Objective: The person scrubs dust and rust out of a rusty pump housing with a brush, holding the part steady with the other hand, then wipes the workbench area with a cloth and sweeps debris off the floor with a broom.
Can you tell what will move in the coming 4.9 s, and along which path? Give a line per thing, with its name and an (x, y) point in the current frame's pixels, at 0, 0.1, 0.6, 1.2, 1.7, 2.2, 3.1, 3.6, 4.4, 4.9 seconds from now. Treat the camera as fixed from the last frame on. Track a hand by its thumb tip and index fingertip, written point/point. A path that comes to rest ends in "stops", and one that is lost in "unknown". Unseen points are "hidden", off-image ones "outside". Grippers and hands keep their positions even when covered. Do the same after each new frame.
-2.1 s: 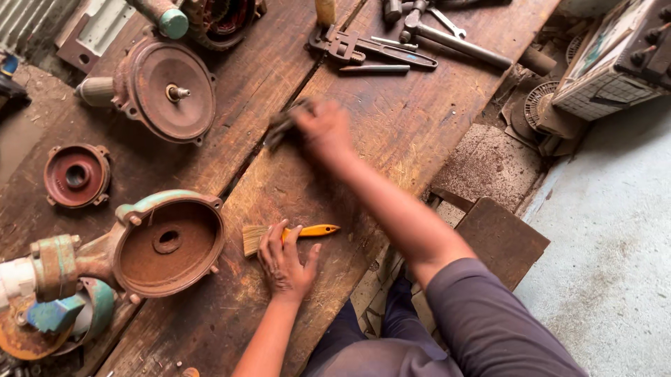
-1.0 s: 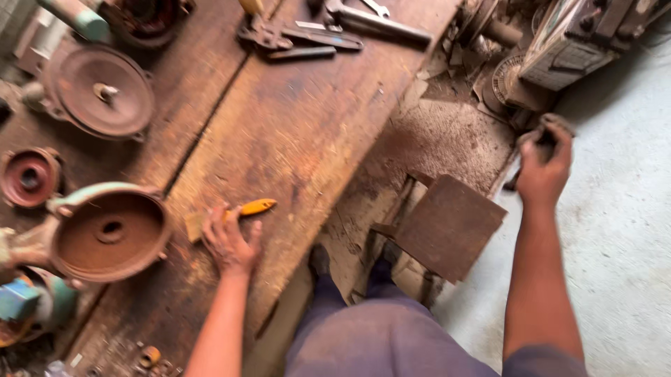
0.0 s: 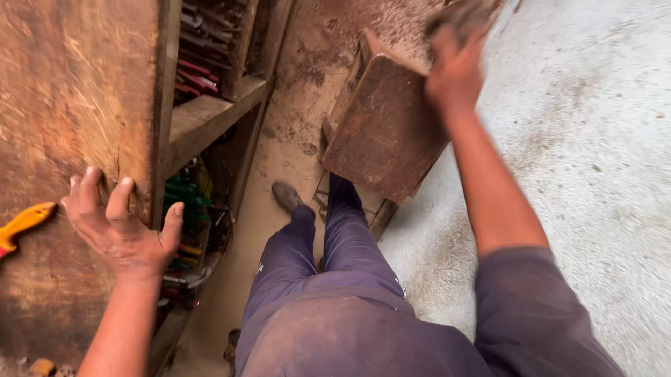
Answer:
dirty grey-brown cloth: (459, 21) (384, 133) (483, 56) (492, 7) (341, 191) (240, 312) (203, 284) hidden hidden hidden
left hand: (177, 203)/(127, 182) (176, 203)/(129, 181) (177, 201)/(130, 178) (179, 196)/(130, 173) (197, 179)/(146, 154) (203, 303)/(235, 274) (188, 312)/(196, 278) unknown
right hand: (424, 63)/(429, 47) (394, 158)/(392, 148) (461, 99)/(464, 77) (483, 11)/outside (349, 178)/(349, 178) (279, 331)/(226, 329) (207, 261)/(178, 248) unknown

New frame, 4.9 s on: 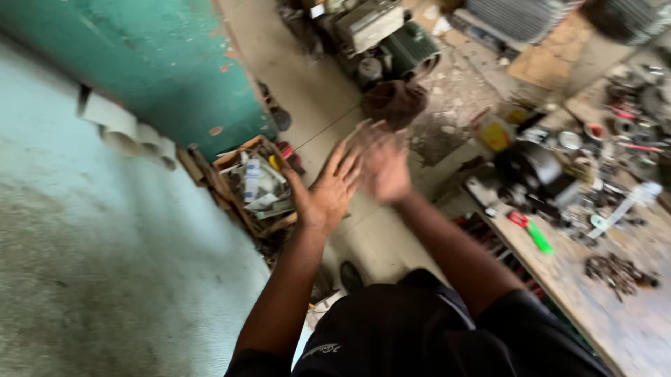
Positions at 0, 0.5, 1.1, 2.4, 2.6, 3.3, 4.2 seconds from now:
left hand: (285, 172)/(346, 149) (302, 97)/(281, 70) (300, 124)/(296, 124) outside/(522, 2) outside outside/(666, 29) (625, 130)/(622, 132)
right hand: (350, 177)/(361, 140) (317, 65)/(282, 74) (384, 105)/(383, 113) (576, 44)/(573, 57) (604, 45)/(598, 61) (650, 72)/(641, 79) (545, 169)/(528, 178)

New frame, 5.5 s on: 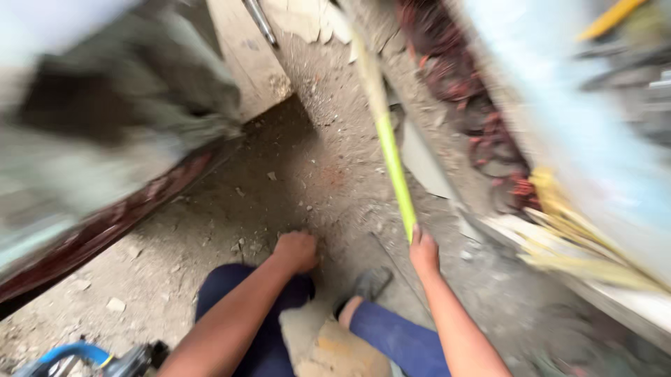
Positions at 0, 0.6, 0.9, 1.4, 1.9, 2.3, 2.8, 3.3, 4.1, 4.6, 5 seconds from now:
grass broom with yellow-green handle: (386, 136) (438, 354) outside (568, 312) (58, 292) outside outside outside outside outside outside
left hand: (321, 261)/(312, 251) (278, 325)/(258, 306) outside outside (419, 316)/(383, 193) (443, 346)/(417, 225) outside outside outside outside unknown
right hand: (416, 219)/(416, 232) outside outside unknown

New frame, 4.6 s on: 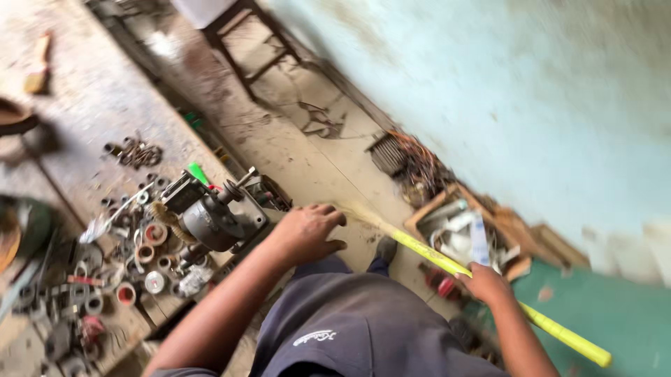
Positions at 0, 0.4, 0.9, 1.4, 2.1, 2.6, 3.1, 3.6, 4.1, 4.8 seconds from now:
brown wooden stool: (233, 26) (233, 26) (233, 26) (233, 26) (238, 36) (256, 48) (271, 86) (281, 142) (265, 127) (255, 122)
grass broom with yellow-green handle: (446, 263) (395, 176) (359, 88) (324, 27) (328, 50) (341, 54) (356, 58) (360, 58) (283, 16) outside
left hand: (343, 250)/(341, 224) (287, 142)/(274, 127) (244, 44)/(237, 43) (235, 1)/(226, 2) outside outside/(229, 10) (265, 51)/(253, 56) (260, 100)/(251, 110) (244, 80)/(224, 87) (193, 62)/(184, 77)
right hand: (454, 274)/(468, 267) (446, 212)/(447, 207) (391, 111)/(393, 102) (331, 38)/(337, 41) (341, 59)/(354, 55) unknown

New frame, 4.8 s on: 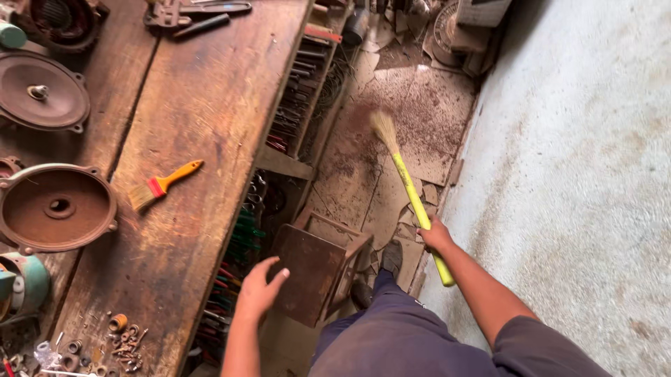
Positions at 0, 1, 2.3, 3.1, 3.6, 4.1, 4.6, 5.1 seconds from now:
grass broom with yellow-green handle: (410, 191) (413, 40) (424, 134) (431, 159) (404, 122) (411, 133) (380, 124) (419, 170)
left hand: (288, 271)/(277, 256) (298, 98)/(306, 77) (307, 96)/(304, 81) stops
right hand: (413, 228)/(425, 213) (413, 76)/(425, 63) (462, 173)/(463, 159) (471, 175)/(469, 165) (436, 145)/(433, 139) (460, 162)/(457, 154) (404, 154)/(405, 145) (463, 185)/(462, 180)

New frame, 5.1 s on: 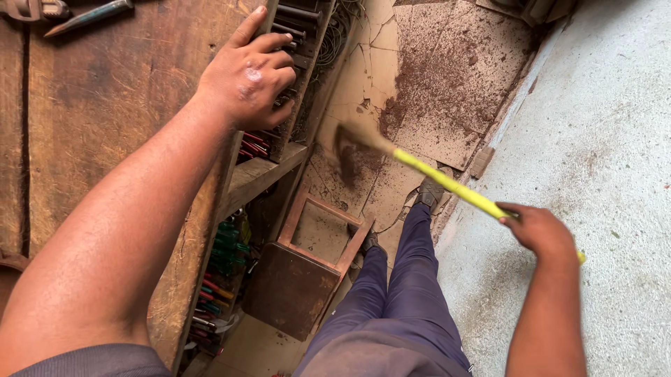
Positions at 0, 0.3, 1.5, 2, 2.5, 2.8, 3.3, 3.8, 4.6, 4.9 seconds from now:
grass broom with yellow-green handle: (440, 180) (413, 119) (405, 168) (400, 140) (416, 149) (411, 178) (410, 160) (417, 176) (424, 177) (413, 144)
left hand: (288, 101)/(278, 81) (286, 99)/(274, 80) (284, 103)/(280, 82) (289, 106)/(282, 81) (291, 102)/(286, 79) (292, 102)/(287, 79) (298, 101)/(293, 74) (301, 96)/(295, 71) (301, 95)/(294, 70) (300, 94)/(290, 75)
right hand: (494, 215)/(494, 202) (458, 159)/(459, 147) (454, 184)/(451, 173) (449, 160)/(448, 152) (467, 173)/(469, 161) (464, 194)/(460, 184) (458, 191)/(458, 181) (478, 212)/(478, 200) (486, 224)/(496, 217) (453, 187)/(464, 187)

